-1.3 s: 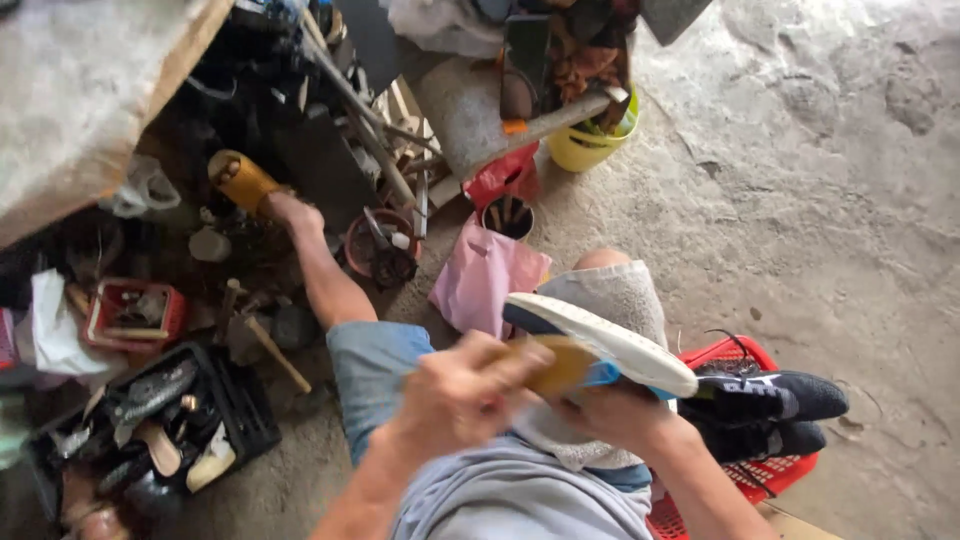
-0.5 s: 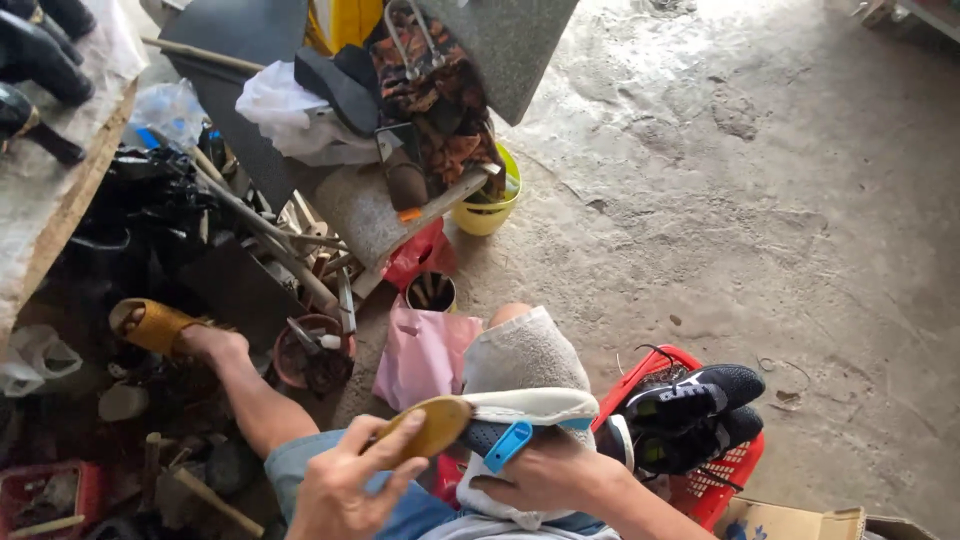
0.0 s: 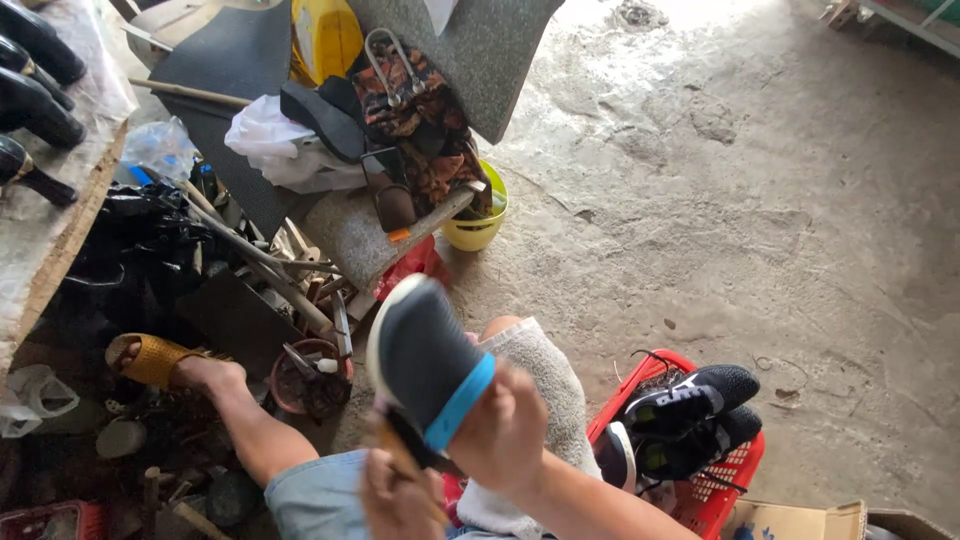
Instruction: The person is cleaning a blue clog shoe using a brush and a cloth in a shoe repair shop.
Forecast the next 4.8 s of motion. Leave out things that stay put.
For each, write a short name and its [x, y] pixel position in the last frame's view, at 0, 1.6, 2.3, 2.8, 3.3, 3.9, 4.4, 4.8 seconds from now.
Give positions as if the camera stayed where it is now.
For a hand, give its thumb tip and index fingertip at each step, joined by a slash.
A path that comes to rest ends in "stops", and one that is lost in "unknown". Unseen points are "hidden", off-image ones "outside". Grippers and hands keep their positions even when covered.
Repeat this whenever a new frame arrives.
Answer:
wooden shoe brush: [401, 455] [335, 405] [382, 428] [452, 470] [454, 415] [456, 368] [467, 415] [472, 457]
navy clog with blue strap: [427, 364] [429, 430] [488, 414] [518, 399] [512, 442] [543, 439] [542, 430] [558, 425]
left hand: [418, 475]/[390, 463] [362, 437]/[323, 409] [400, 459]/[375, 421] [450, 492]/[439, 448] [462, 447]/[443, 405] [462, 398]/[452, 368] [468, 443]/[460, 397] [469, 480]/[475, 434]
right hand: [493, 373]/[445, 346] [475, 418]/[409, 409] [447, 466]/[439, 431] [489, 446]/[549, 437] [501, 415]/[497, 398] [528, 409]/[521, 422] [540, 491]/[541, 423] [590, 468]/[587, 382]

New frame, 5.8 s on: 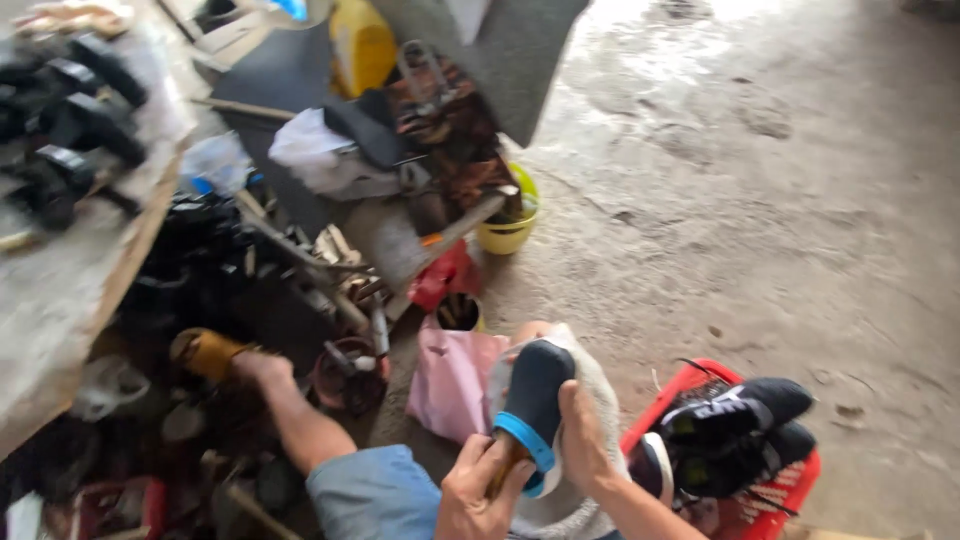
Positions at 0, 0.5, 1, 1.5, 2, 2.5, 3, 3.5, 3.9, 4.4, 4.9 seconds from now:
wooden shoe brush: [504, 462] [485, 450] [453, 459] [436, 405] [383, 461] [395, 418] [464, 323] [458, 437] [455, 447] [422, 445] [440, 418]
navy clog with blue strap: [533, 413] [515, 399] [539, 397] [508, 473] [584, 346] [587, 375] [629, 387] [591, 357] [473, 372] [440, 374] [443, 379]
pink plastic bag: [453, 381] [453, 381] [453, 381] [453, 381] [453, 381] [453, 381] [459, 372] [444, 389] [438, 399] [421, 408] [416, 402]
left hand: [527, 466]/[525, 439] [491, 468]/[493, 456] [449, 494]/[447, 450] [448, 443]/[434, 408] [380, 489]/[372, 457] [433, 425]/[416, 409] [464, 345]/[455, 326] [437, 457]/[442, 444] [440, 478]/[443, 462] [420, 467]/[416, 459] [444, 445]/[433, 439]
right hand: [573, 383]/[552, 375] [546, 364]/[507, 355] [551, 332]/[480, 372] [487, 387]/[472, 420] [628, 298]/[544, 310] [625, 333]/[560, 341] [622, 344]/[590, 338] [603, 307]/[556, 326] [431, 366]/[451, 355] [398, 374]/[417, 367] [389, 357]/[415, 358]

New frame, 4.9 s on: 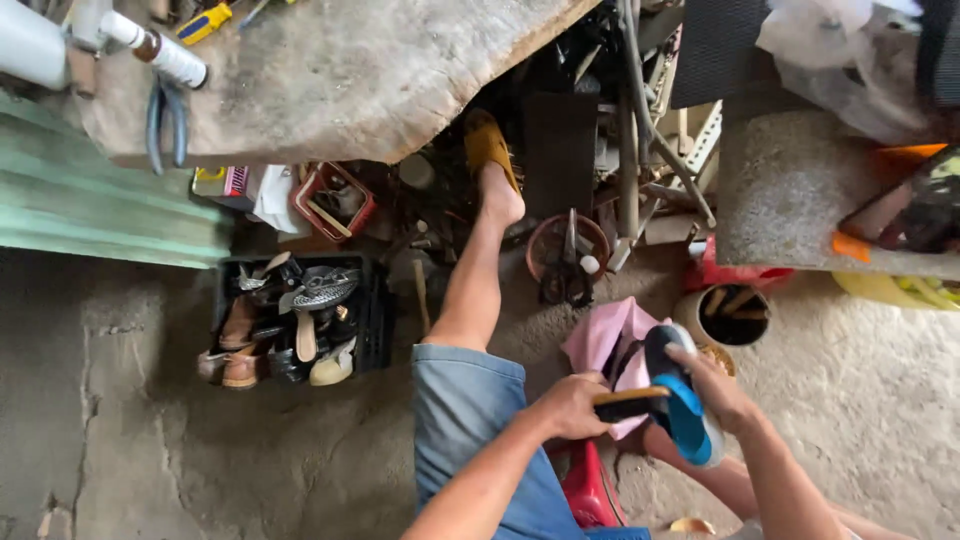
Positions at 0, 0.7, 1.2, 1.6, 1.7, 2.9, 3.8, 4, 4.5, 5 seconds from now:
wooden shoe brush: [630, 402] [669, 423] [640, 375] [623, 351] [613, 346] [626, 364] [574, 361] [549, 370] [549, 438] [573, 450]
navy clog with blue strap: [682, 395] [844, 452] [776, 457] [696, 416] [688, 392] [641, 405] [688, 424] stops
pink plastic bag: [615, 357] [715, 391] [676, 372] [678, 365] [677, 363] [676, 369] [683, 380] stops
left hand: [614, 431]/[605, 408] [660, 454]/[665, 424] [626, 389]/[634, 371] [622, 374]/[620, 364] [619, 370]/[614, 362] [626, 389]/[619, 370] [591, 380]/[584, 375] [539, 367]/[549, 382] [554, 435]/[556, 406] [579, 442]/[587, 403]
right hand: [655, 325]/[663, 330] [848, 409]/[814, 400] [761, 415]/[753, 398] [697, 375]/[689, 379] [698, 381]/[698, 374] [660, 404]/[662, 395] outside outside outside outside

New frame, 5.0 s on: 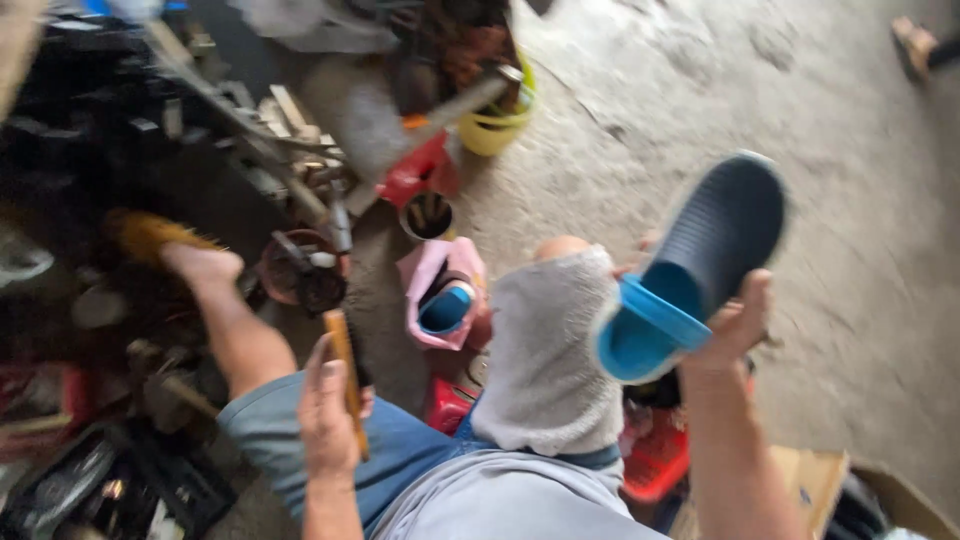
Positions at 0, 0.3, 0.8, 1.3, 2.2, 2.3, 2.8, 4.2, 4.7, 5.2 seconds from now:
wooden shoe brush: [345, 375] [385, 396] [382, 365] [404, 340] [403, 339] [416, 344] [381, 324] [400, 327] [403, 338] [384, 351]
navy clog with blue strap: [694, 267] [436, 308] [435, 371] [440, 348] [450, 370] [458, 370] [440, 357] [425, 313] [422, 314] [403, 326]
left hand: [338, 364]/[332, 337] [393, 413]/[369, 371] [398, 380]/[365, 342] [431, 361]/[411, 332] [420, 361]/[401, 329] [417, 362]/[399, 330] [388, 349]/[373, 323] [417, 357]/[398, 325] [409, 365]/[387, 335] [376, 359]/[370, 335]
right hand: [753, 281]/[670, 231] [477, 255]/[437, 270] [442, 310]/[419, 351] [448, 290]/[439, 313] [460, 318]/[444, 325] [461, 318]/[453, 342] [447, 286]/[436, 342] [457, 275]/[437, 316] [447, 307]/[444, 273] [427, 328]/[418, 285]

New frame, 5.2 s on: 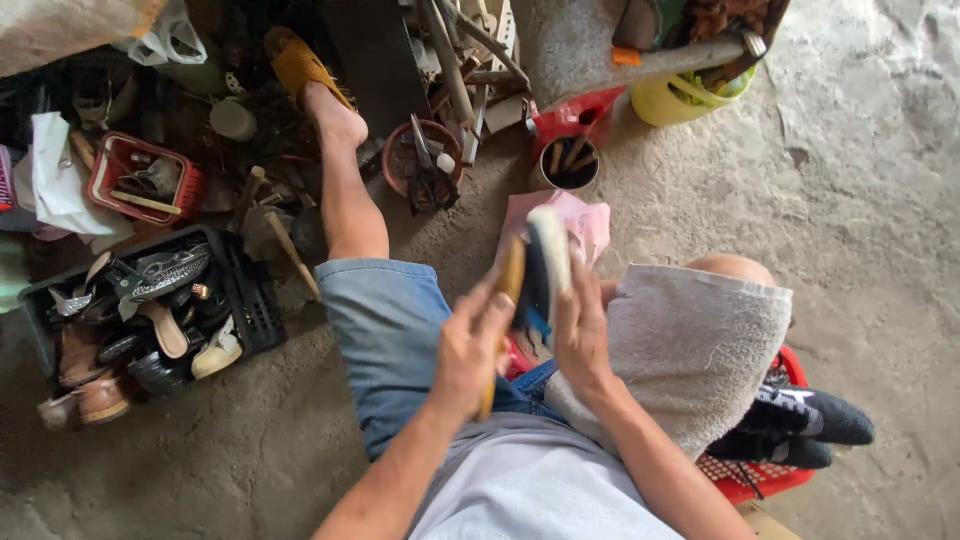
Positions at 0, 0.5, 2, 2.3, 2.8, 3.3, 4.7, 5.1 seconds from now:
wooden shoe brush: [513, 293] [497, 271] [481, 265] [483, 270] [543, 321] [487, 264] [534, 335] [473, 247]
navy clog with blue strap: [545, 278] [527, 289] [554, 321] [553, 313] [553, 308] [558, 324] [555, 340] [571, 309]
left hand: [507, 299]/[501, 269] [507, 286]/[488, 256] [478, 298]/[469, 258] [488, 307]/[482, 266] [531, 337]/[537, 299] [479, 292]/[481, 252] [521, 352]/[545, 326] [468, 282]/[472, 243]
right hand: [567, 291]/[572, 242] [549, 289]/[555, 250] [572, 270]/[566, 341] [589, 280]/[556, 298] [590, 286]/[557, 283] [587, 294]/[558, 299] [568, 291]/[539, 307] [603, 265]/[565, 290]

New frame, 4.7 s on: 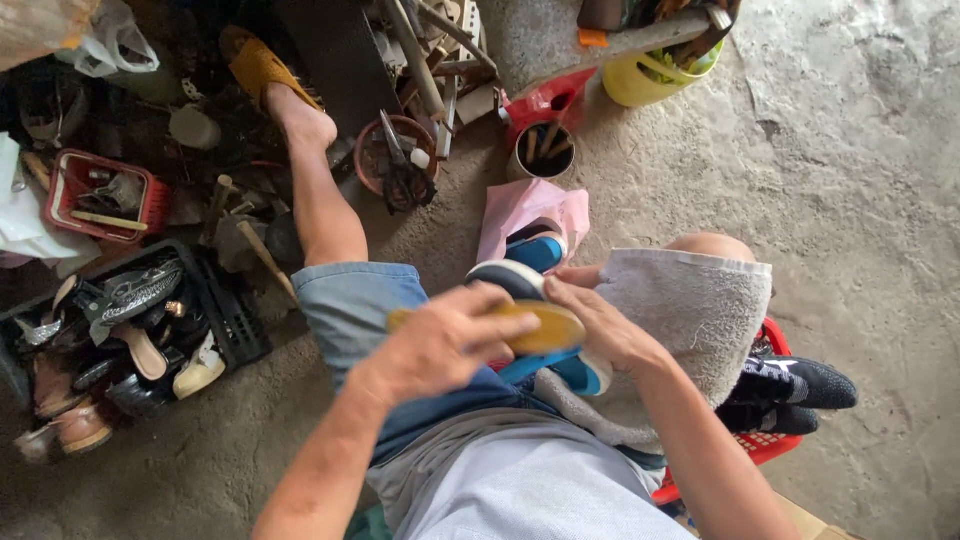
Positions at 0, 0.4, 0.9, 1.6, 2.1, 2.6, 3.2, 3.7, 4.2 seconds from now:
wooden shoe brush: [518, 327] [449, 242] [528, 304] [544, 292] [541, 279] [562, 292] [529, 297] [549, 264] [559, 286]
navy clog with blue strap: [540, 330] [553, 297] [545, 251] [573, 224] [580, 234] [594, 227] [554, 243] [574, 210] [611, 185]
left hand: [505, 345]/[528, 318] [447, 278]/[448, 238] [527, 315]/[530, 297] [527, 322]/[528, 282] [520, 338]/[522, 294] [534, 344]/[546, 305] [525, 320]/[532, 286] [541, 310]/[543, 271] [541, 328]/[552, 298]
right hand: [550, 279]/[522, 297] [582, 251]/[547, 279] [583, 245]/[561, 222] [631, 217]/[611, 203] [634, 232]/[583, 235] [657, 227]/[612, 224] [604, 238]/[577, 228] [591, 219]/[607, 191] [646, 219]/[666, 195]

